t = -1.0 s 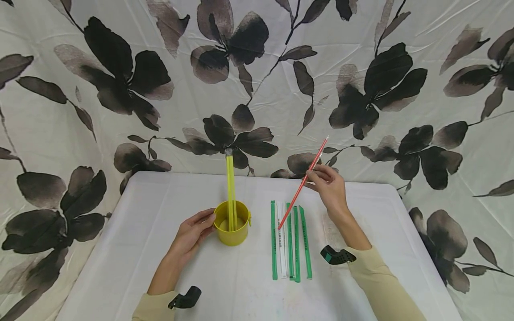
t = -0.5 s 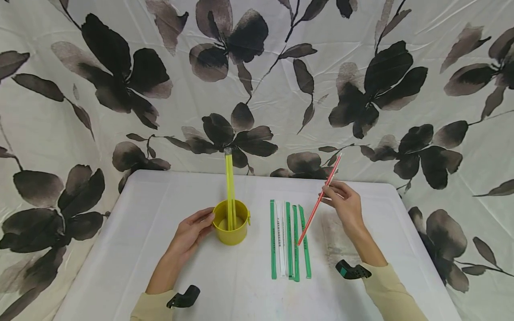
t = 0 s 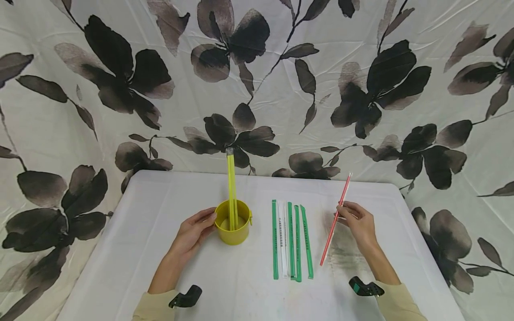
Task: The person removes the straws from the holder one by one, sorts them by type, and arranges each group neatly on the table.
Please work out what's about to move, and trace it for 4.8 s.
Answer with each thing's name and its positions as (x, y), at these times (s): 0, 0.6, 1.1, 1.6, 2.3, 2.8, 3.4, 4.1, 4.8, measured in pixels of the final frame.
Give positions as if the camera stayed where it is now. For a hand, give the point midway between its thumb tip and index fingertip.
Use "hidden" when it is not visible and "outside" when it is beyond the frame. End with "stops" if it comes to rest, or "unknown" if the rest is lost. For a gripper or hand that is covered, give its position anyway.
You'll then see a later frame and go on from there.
red wrapped straw: (336, 219) (338, 242) (336, 247) stops
right hand: (331, 204) (330, 223) (326, 227) (327, 224) (318, 206) (303, 194) (283, 185) (256, 184) (232, 189)

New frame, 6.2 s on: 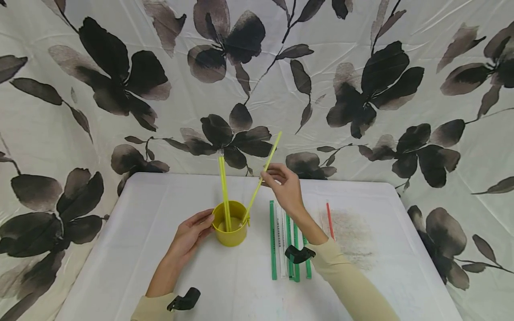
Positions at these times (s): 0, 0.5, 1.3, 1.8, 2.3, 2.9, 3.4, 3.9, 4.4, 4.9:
yellow wrapped straw: (261, 179) (284, 173) (313, 189) (327, 203) (340, 221) (345, 238) (341, 247) stops
right hand: (256, 171) (279, 165) (308, 180) (320, 194) (332, 210) (335, 223) (330, 230) (331, 224) (326, 213) (316, 201)

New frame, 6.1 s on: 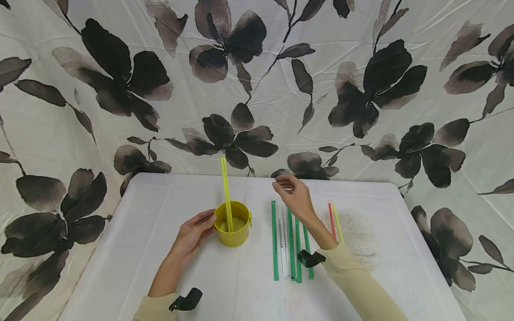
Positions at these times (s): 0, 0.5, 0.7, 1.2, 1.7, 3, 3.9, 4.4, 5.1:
yellow wrapped straw: (228, 194) (228, 194) (228, 194) (229, 194) (233, 193) (280, 171) (313, 192) (328, 206) (347, 227)
right hand: (267, 182) (245, 183) (237, 185) (220, 191) (225, 191) (275, 165) (307, 182) (321, 196) (337, 215)

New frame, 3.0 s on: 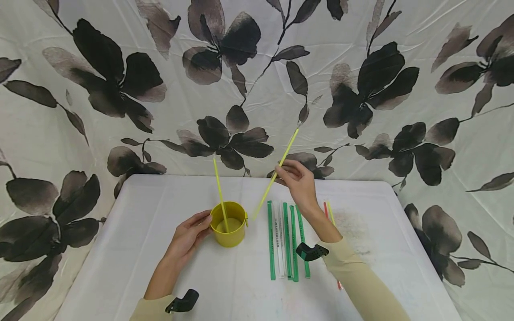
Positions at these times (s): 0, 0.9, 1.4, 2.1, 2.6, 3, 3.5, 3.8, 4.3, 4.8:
yellow wrapped straw: (276, 173) (309, 193) (324, 206) (342, 227) (346, 239) (345, 244) stops
right hand: (271, 167) (303, 183) (317, 196) (333, 214) (335, 224) (332, 227) (329, 229) (331, 227) (323, 209) (308, 194)

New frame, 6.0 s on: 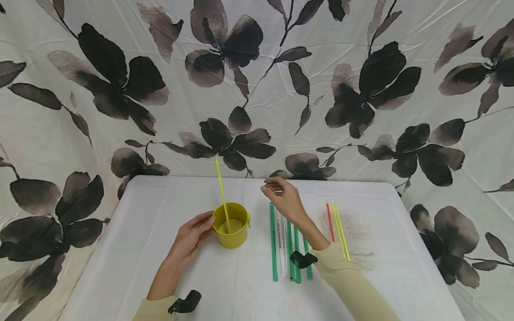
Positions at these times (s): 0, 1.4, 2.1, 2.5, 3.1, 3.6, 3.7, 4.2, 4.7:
yellow wrapped straw: (223, 196) (226, 196) (249, 180) (273, 168) (303, 181) (325, 195) (327, 199) (343, 219) (354, 233)
right hand: (256, 185) (218, 192) (243, 172) (269, 159) (298, 170) (317, 185) (320, 188) (334, 205) (341, 217)

